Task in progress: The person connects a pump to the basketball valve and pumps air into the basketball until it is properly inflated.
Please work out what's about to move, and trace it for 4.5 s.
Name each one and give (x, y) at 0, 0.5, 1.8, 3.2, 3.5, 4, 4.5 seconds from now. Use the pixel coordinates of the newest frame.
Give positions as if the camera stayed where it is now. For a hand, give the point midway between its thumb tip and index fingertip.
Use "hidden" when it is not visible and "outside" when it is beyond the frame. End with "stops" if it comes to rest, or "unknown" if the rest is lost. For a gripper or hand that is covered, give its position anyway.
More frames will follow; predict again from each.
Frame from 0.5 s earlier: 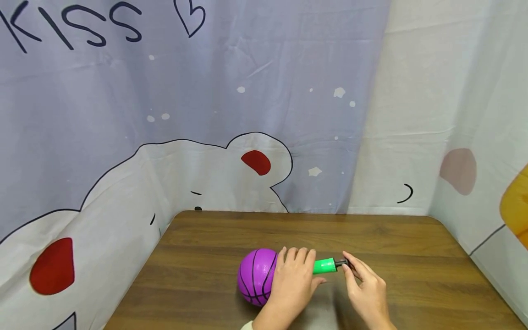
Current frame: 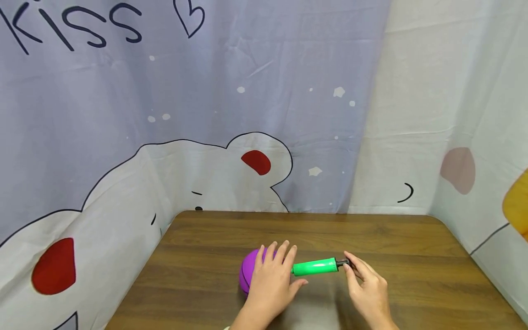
left hand: (298, 262) (286, 265) (283, 266) stops
right hand: (341, 256) (342, 258) (324, 262) (303, 269) (306, 268) (309, 269) (312, 270)

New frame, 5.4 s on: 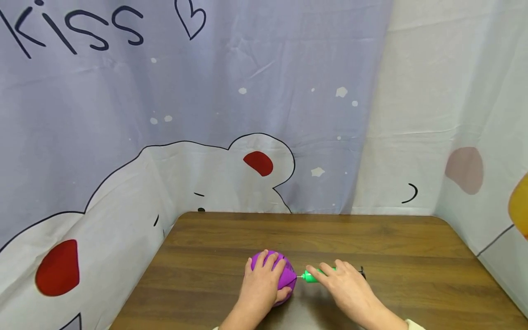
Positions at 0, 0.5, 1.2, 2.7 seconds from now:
green hand air pump: (331, 275) (386, 268) (379, 278) (364, 288)
right hand: (321, 274) (373, 265) (364, 269) (348, 277)

